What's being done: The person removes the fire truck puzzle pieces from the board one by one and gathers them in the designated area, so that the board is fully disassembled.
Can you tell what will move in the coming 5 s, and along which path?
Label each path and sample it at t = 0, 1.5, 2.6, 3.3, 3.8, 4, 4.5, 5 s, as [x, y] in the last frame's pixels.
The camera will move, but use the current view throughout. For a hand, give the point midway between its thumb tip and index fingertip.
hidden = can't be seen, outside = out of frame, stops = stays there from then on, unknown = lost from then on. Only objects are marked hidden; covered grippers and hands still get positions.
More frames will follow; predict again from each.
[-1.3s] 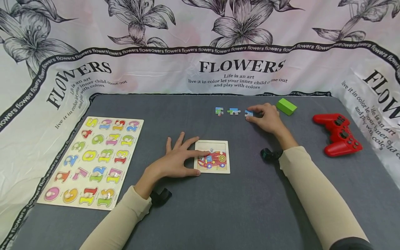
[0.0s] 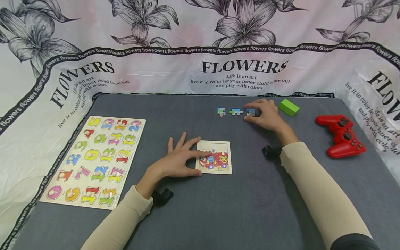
right hand: [248, 112] [254, 112] [215, 153] [210, 156] stops

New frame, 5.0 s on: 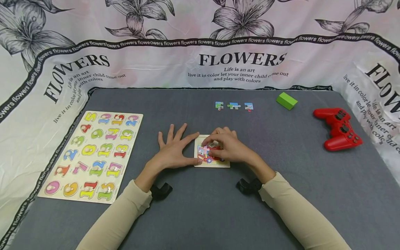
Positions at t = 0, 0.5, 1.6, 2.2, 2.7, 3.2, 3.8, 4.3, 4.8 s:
red and white truck cab puzzle piece: [202, 150] [202, 150] [203, 147] [219, 124] [220, 118] stops
right hand: [208, 149] [208, 149] [208, 143] [224, 123] [224, 115] stops

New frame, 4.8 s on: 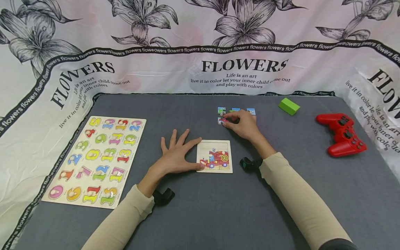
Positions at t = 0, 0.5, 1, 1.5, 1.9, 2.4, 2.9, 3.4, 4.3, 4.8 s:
right hand: [226, 120] [226, 120] [230, 121] [222, 147] [220, 152] stops

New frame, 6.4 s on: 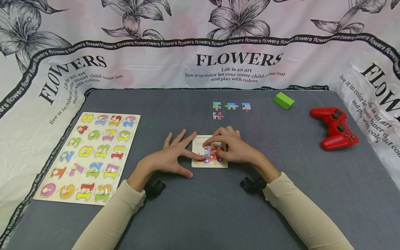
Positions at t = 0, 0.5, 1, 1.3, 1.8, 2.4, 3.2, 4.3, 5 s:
red and blue truck body puzzle piece: [209, 151] [209, 151] [209, 151] [209, 151] [209, 151] [209, 150] [209, 147] [223, 133] [231, 125]
right hand: [214, 148] [210, 150] [210, 150] [210, 150] [210, 150] [210, 149] [211, 145] [226, 132] [234, 124]

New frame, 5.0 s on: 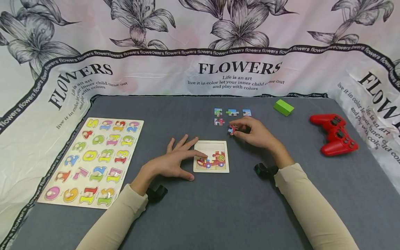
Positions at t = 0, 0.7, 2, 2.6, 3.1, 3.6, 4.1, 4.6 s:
right hand: [235, 129] [236, 128] [236, 126] [236, 124] [236, 124] [234, 126] [225, 143] [221, 154]

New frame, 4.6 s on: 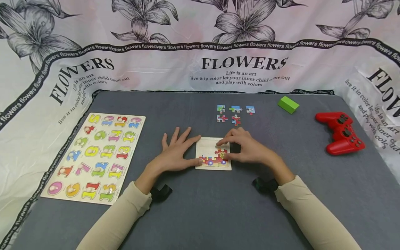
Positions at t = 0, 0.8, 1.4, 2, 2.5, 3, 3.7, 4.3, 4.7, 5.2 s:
red puzzle piece with yellow hose reel: [222, 154] [222, 154] [222, 153] [222, 154] [222, 153] [223, 152] [223, 150] [231, 140] [242, 132] [248, 128]
right hand: [224, 152] [223, 155] [223, 155] [223, 155] [223, 155] [223, 155] [223, 152] [233, 141] [244, 132] [250, 127]

